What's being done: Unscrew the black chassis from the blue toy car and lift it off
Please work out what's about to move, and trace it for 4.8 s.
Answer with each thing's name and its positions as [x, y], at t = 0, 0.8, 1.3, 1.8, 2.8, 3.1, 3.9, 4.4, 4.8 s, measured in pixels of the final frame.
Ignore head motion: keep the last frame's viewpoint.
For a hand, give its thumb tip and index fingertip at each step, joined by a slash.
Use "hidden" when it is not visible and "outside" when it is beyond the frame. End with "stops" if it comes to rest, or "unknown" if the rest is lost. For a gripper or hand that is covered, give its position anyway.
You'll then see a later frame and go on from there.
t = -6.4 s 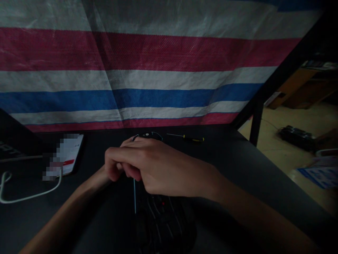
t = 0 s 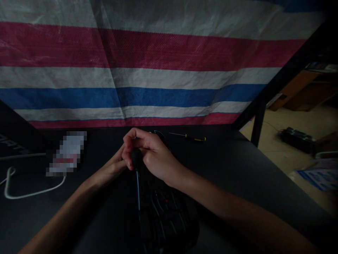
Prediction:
black-handled screwdriver: [138, 163] [146, 143] [194, 149] [192, 162] stops
blue toy car body: [138, 189] [139, 190] [140, 189] [139, 190] [139, 190] [140, 189] [145, 190] stops
left hand: [134, 161]/[137, 146] [139, 159]/[140, 136] [139, 158]/[141, 136] [139, 159]/[143, 142] [140, 160]/[143, 144] [140, 159]/[143, 143] [141, 159]/[141, 136] [139, 156]/[142, 138] [138, 159]/[140, 137]
right hand: [132, 159]/[127, 148] [141, 137]/[139, 127] [190, 145]/[189, 138] [186, 155]/[179, 146] [183, 143]/[177, 141] [161, 139]/[161, 134] [129, 145]/[145, 130] [134, 149]/[146, 131] [131, 153]/[144, 135]

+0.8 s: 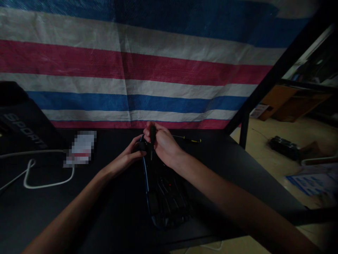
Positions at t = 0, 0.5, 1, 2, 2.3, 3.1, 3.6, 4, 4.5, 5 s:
black-handled screwdriver: [152, 140] [192, 149] [190, 161] stops
black toy car chassis: [165, 179] [166, 178] [167, 177] [167, 177] [166, 177] [169, 178] [171, 179] [171, 180] [174, 181] [166, 176]
blue toy car body: [146, 179] [147, 179] [146, 178] [147, 178] [147, 178] [152, 179] [152, 178] [153, 180] [157, 181] [148, 178]
left hand: [146, 152]/[147, 135] [147, 152]/[147, 135] [147, 153]/[149, 140] [147, 154]/[149, 141] [147, 153]/[149, 140] [150, 152]/[149, 134] [147, 150]/[149, 136] [146, 153]/[147, 136] [148, 153]/[149, 137] [144, 152]/[146, 138]
right hand: [150, 133]/[149, 125] [188, 143]/[188, 138] [185, 152]/[179, 145] [183, 141]/[177, 140] [165, 136]/[165, 133] [140, 140]/[151, 130] [143, 144]/[152, 131] [141, 147]/[150, 134] [143, 147]/[150, 133] [171, 131]/[172, 127]

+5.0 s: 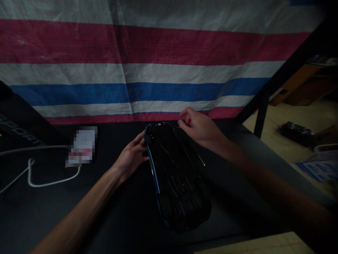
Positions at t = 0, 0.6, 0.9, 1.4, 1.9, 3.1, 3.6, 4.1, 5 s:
black-handled screwdriver: [197, 153] [197, 134] [164, 141] [160, 147] [159, 149] [156, 150] [155, 150] [157, 147] [155, 150]
black toy car chassis: [175, 174] [174, 173] [174, 175] [173, 177] [174, 180] stops
left hand: [148, 148]/[150, 132] [153, 151]/[153, 135] [154, 151]/[153, 135] [153, 150]/[153, 135] [154, 151]/[153, 137] [153, 151]/[151, 144] [153, 153]/[152, 143] [153, 152]/[151, 140] [154, 153]/[153, 140]
right hand: [178, 123]/[178, 119] [190, 125]/[193, 124] [156, 142]/[160, 140] [148, 148]/[152, 149] [151, 150]/[147, 148] [145, 152]/[141, 149] [147, 153]/[144, 152] [148, 151]/[146, 150] [161, 151]/[152, 163]

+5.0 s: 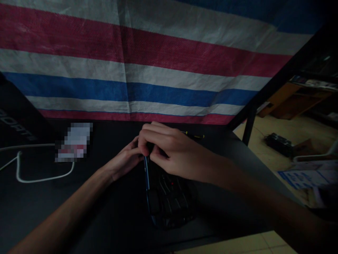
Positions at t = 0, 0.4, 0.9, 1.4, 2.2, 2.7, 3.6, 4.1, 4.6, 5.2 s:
black-handled screwdriver: [151, 149] [151, 142] [143, 150] [144, 144] hidden [148, 140] [147, 129] [193, 155] [197, 163] [197, 163]
left hand: [149, 152]/[150, 140] [148, 149]/[150, 137] [146, 152]/[146, 146] unknown
right hand: [158, 149]/[148, 160] [153, 149]/[146, 136] [144, 154]/[137, 158] [134, 144]/[138, 150] [160, 149]/[144, 141] [152, 146]/[140, 137] [146, 118]/[143, 114] [184, 146]/[181, 144] [185, 146]/[179, 143] [138, 141]/[152, 125]

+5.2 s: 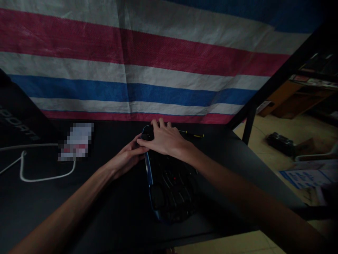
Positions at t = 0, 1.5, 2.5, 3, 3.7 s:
left hand: [150, 148]/[151, 133] [143, 143]/[146, 130] [145, 147]/[144, 127] [150, 151]/[145, 127] [151, 149]/[148, 127]
right hand: [138, 140]/[151, 125] [139, 138]/[150, 124] [140, 136]/[148, 122] [142, 147]/[150, 123] [158, 151]/[163, 149]

